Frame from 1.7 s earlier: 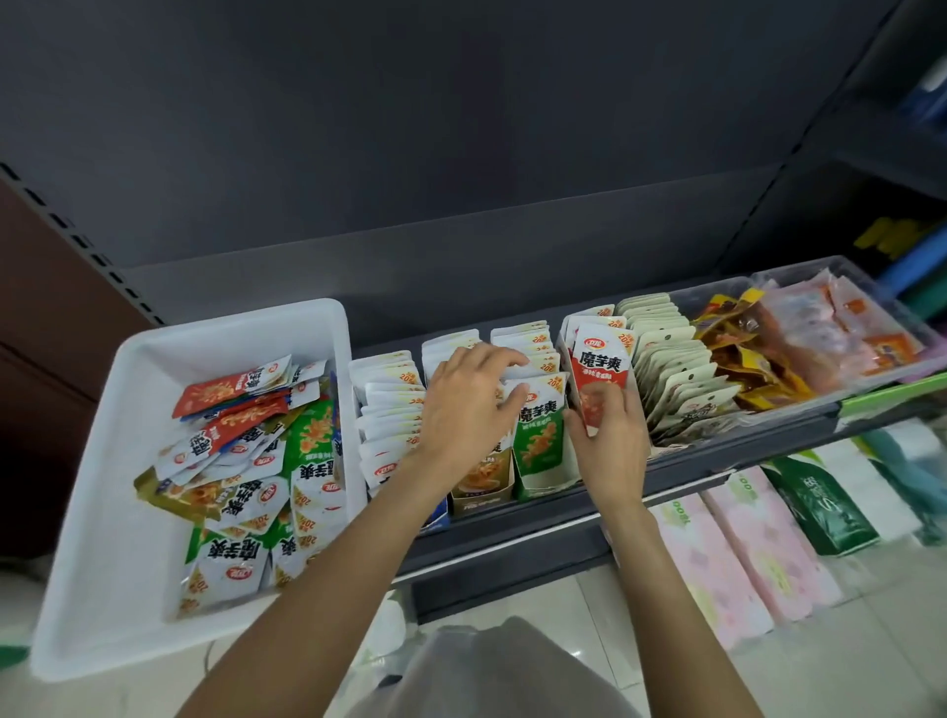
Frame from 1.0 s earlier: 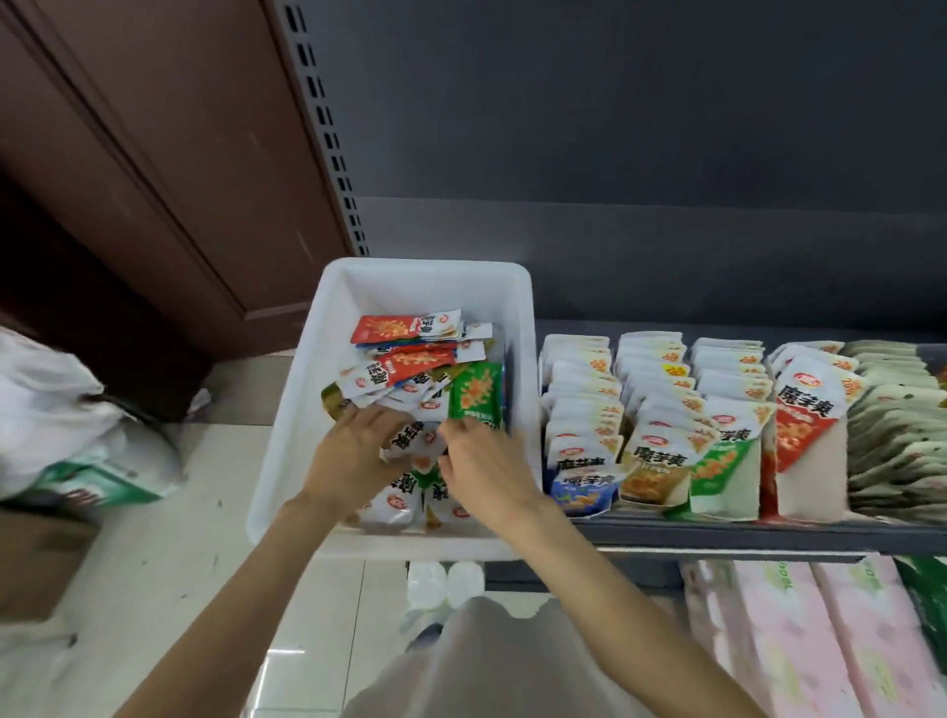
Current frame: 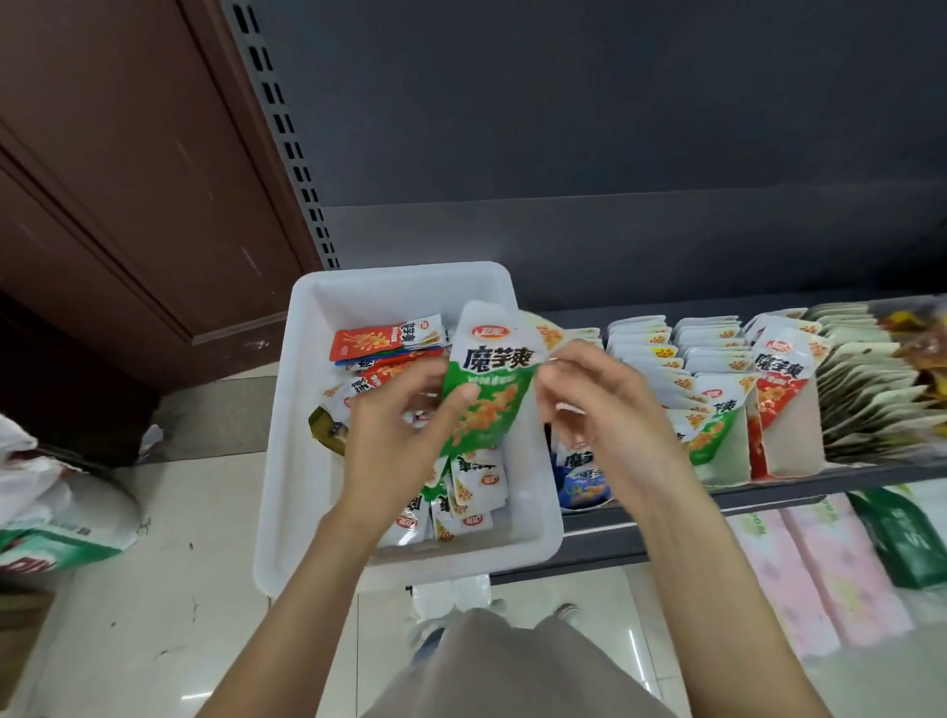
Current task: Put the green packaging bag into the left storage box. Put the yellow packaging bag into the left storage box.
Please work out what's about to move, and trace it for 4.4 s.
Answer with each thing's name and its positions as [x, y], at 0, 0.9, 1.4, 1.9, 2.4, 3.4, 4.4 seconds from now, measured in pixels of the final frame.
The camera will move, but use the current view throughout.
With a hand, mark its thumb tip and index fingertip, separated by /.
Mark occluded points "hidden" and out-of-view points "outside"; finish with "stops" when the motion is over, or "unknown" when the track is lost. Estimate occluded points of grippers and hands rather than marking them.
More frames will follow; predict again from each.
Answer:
green snack packet: [491, 376] [715, 434] [728, 449] stops
yellow snack packet: hidden hidden hidden hidden [401, 433] [567, 359] [679, 436]
left hand: [480, 389]/[478, 371] [680, 405]/[690, 392] [649, 374]/[642, 367] [392, 488]/[395, 449] [397, 439]/[392, 421] [553, 411]/[547, 373] [657, 401]/[641, 397]
right hand: [542, 366]/[533, 365] [745, 414]/[747, 412] [820, 405]/[834, 382] [441, 466]/[427, 444] [418, 422]/[423, 424] [549, 373]/[543, 345] [678, 420]/[675, 393]

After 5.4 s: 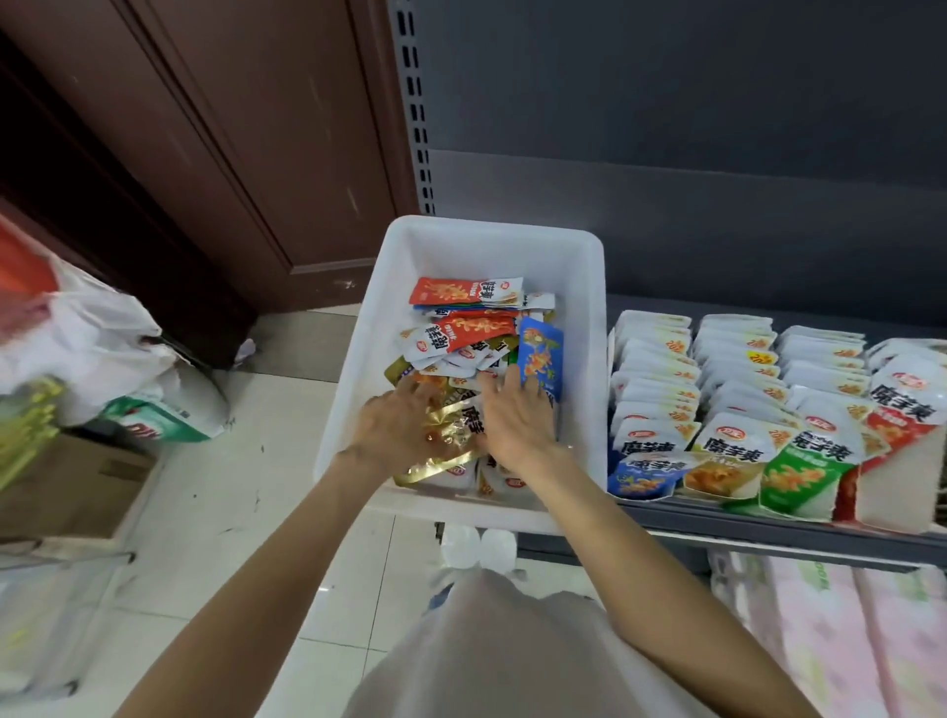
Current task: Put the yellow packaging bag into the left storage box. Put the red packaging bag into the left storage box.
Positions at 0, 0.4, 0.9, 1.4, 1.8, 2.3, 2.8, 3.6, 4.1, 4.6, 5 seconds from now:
yellow snack packet: [447, 437] [471, 374] [692, 431] [751, 466] [737, 472] [724, 465] stops
red snack packet: [463, 332] [463, 332] [463, 332] [463, 332] [463, 332] [463, 332] [463, 332] [432, 338] [614, 396] outside [926, 432]
left hand: [456, 442]/[437, 393] [441, 368]/[446, 380] [640, 445]/[659, 422] [669, 446]/[680, 427] [658, 444]/[673, 425] [671, 437]/[669, 414] [437, 374]/[434, 339] [443, 360]/[452, 356] [578, 396]/[570, 389] [851, 431]/[861, 400] [864, 439]/[883, 376]
right hand: [488, 427]/[484, 371] [498, 363]/[539, 303] [769, 393]/[754, 380] [818, 446]/[812, 438] [788, 451]/[776, 444] [788, 430]/[837, 437] [506, 358]/[497, 333] [454, 384]/[462, 386] [631, 382]/[670, 320] outside outside

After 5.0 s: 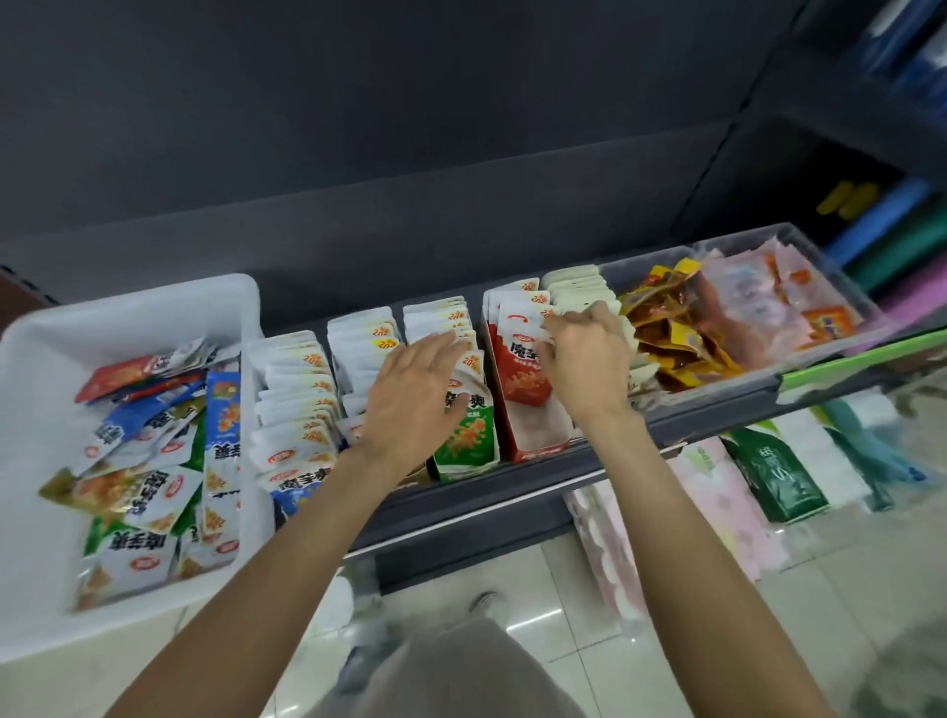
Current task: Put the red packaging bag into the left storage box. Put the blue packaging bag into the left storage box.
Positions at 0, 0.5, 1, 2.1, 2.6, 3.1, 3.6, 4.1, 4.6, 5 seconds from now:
blue snack packet: [133, 419] [133, 419] [133, 419] [33, 362] [298, 445] [280, 489] [272, 491] stops
blue snack packet: [223, 428] [223, 428] [223, 428] [223, 428] [223, 428] [223, 428] [223, 428] [223, 428] [166, 427] [129, 420]
left hand: [471, 386]/[468, 328] [400, 354]/[402, 341] [94, 470]/[85, 435] [80, 421]/[62, 402] [253, 457]/[260, 450] [245, 439]/[253, 443] [239, 439]/[245, 430] [100, 487]/[99, 452] [125, 454]/[136, 427] [66, 441]/[99, 403]
right hand: [547, 341]/[555, 330] [522, 326]/[520, 310] [132, 467]/[116, 434] [96, 419]/[111, 412] [388, 396]/[377, 394] [319, 466]/[288, 462] [280, 437]/[286, 411] [137, 467]/[137, 435] [184, 466]/[177, 430] [132, 395]/[130, 399]

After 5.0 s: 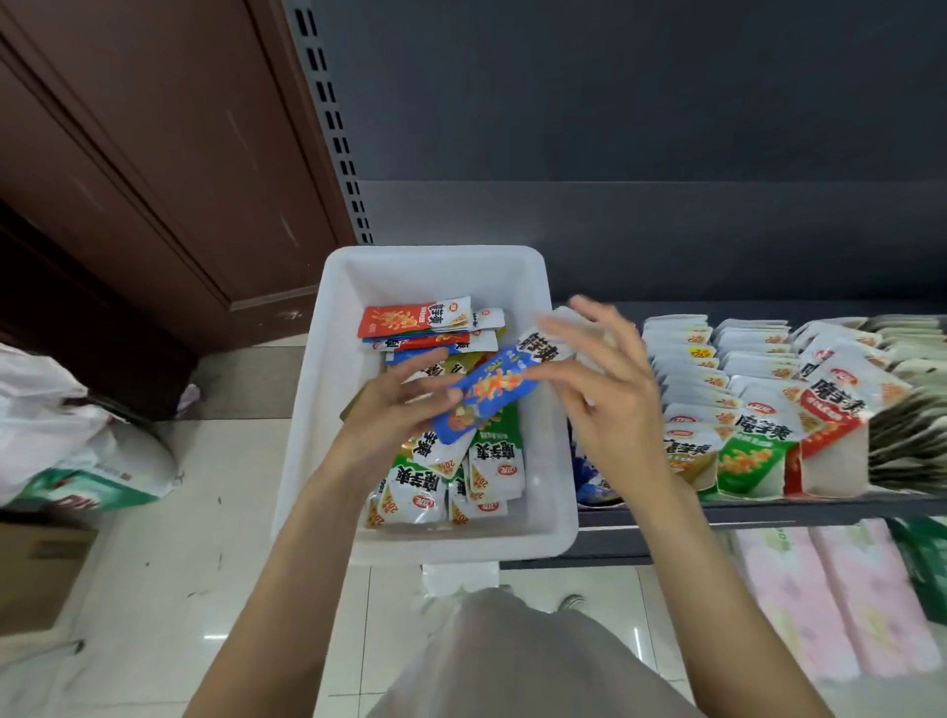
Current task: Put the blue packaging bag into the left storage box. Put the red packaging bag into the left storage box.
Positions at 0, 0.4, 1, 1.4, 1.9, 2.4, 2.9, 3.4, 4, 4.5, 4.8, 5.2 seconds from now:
blue snack packet: [503, 378] [624, 379] [640, 484] [614, 477] stops
red snack packet: [416, 317] [416, 317] [416, 317] [416, 317] [416, 317] [416, 317] [409, 348] [536, 316] [919, 421] [847, 413] [837, 414] [839, 399]
left hand: [458, 384]/[453, 351] [578, 413]/[574, 364] [596, 426]/[599, 415] [590, 430]/[601, 416] [470, 375]/[476, 369] [426, 391]/[414, 364] [394, 340]/[386, 318] [511, 353]/[499, 305] [788, 415]/[812, 387] [796, 424]/[806, 391] [789, 421]/[797, 398] [833, 390]/[821, 367]
right hand: [547, 360]/[528, 360] [682, 353]/[697, 313] [688, 460]/[685, 452] [633, 464]/[637, 450] [683, 368]/[671, 349] [426, 338]/[413, 302] [440, 344]/[437, 352] [612, 275]/[591, 263] outside [870, 397]/[867, 384] [858, 398]/[853, 379] [914, 361]/[919, 330]

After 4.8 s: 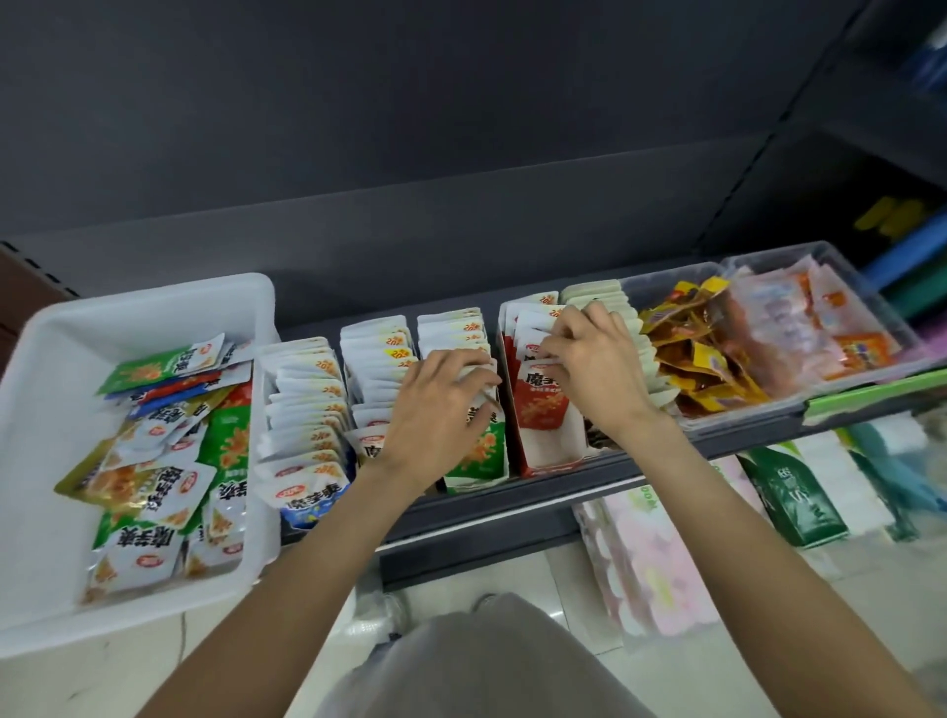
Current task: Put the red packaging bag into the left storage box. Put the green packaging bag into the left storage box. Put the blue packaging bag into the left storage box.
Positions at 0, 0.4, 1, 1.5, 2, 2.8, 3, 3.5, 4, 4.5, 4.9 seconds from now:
green snack packet: [163, 366] [163, 366] [163, 366] [159, 379] [130, 384] [476, 413] [453, 438] [427, 452] stops
blue snack packet: hidden hidden hidden [169, 367] [169, 367] [169, 367] [169, 367] [169, 367] [169, 367] [160, 371] [98, 356]
left hand: [486, 405]/[492, 381] [456, 375]/[457, 353] [116, 423]/[102, 393] [157, 391]/[158, 359] [84, 371]/[108, 371] [366, 445]/[383, 416] [383, 445]/[393, 419] [376, 432]/[389, 415] [87, 420]/[79, 400] [153, 441]/[145, 414] [15, 368]/[14, 349]
right hand: [561, 368]/[550, 351] [540, 331]/[537, 302] [150, 371]/[145, 363] [189, 389]/[195, 372] [176, 309]/[157, 294] [559, 378]/[553, 369] [508, 405]/[496, 395] [487, 399]/[491, 373] [155, 390]/[138, 378] [192, 376]/[198, 372] [126, 334]/[107, 330]

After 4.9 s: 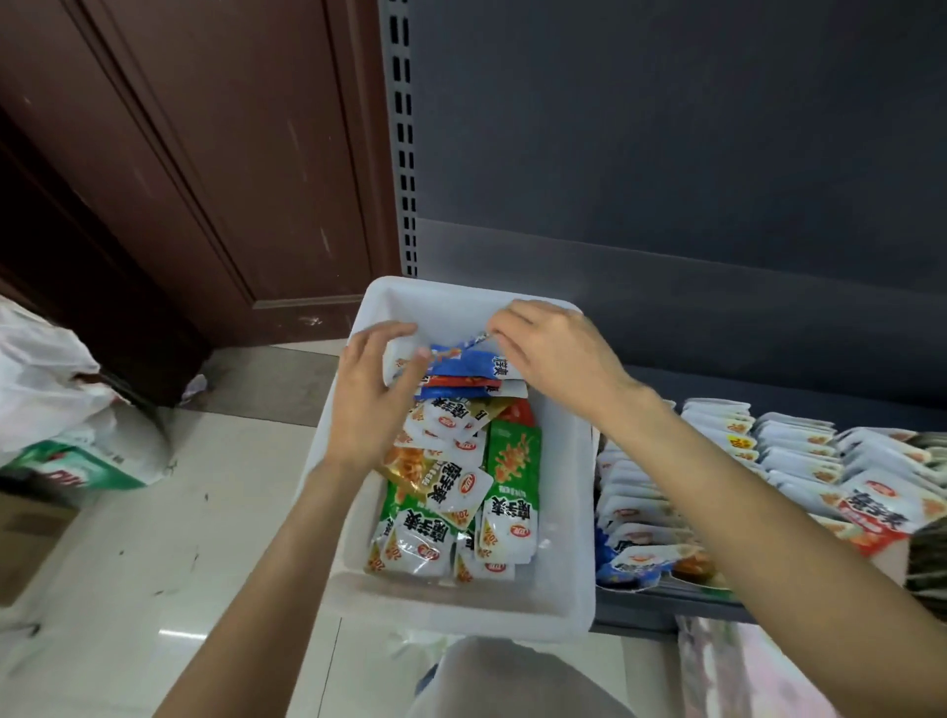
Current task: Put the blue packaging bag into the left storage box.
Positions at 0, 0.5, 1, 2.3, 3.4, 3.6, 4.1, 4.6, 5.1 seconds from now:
blue snack packet: [460, 348] [650, 435] [701, 577] [632, 563] [636, 577] [636, 577] [636, 577] [636, 577] hidden
blue snack packet: [476, 366] [476, 366] [476, 366] [476, 366] [449, 397] [471, 394] [679, 457] [779, 630] [651, 572]
left hand: [425, 346]/[419, 326] [634, 459]/[626, 436] [642, 551]/[645, 525] [624, 523]/[634, 511] [446, 428]/[444, 403] [445, 389]/[410, 353] [623, 471]/[602, 414] [623, 555]/[641, 529] [619, 534]/[627, 519]
right hand: [509, 341]/[504, 335] [754, 447]/[842, 365] [761, 586]/[757, 568] [650, 566]/[653, 539] [493, 392]/[480, 393] [511, 365]/[498, 371] [729, 477]/[744, 431] [838, 635]/[844, 610] [715, 579]/[689, 559]

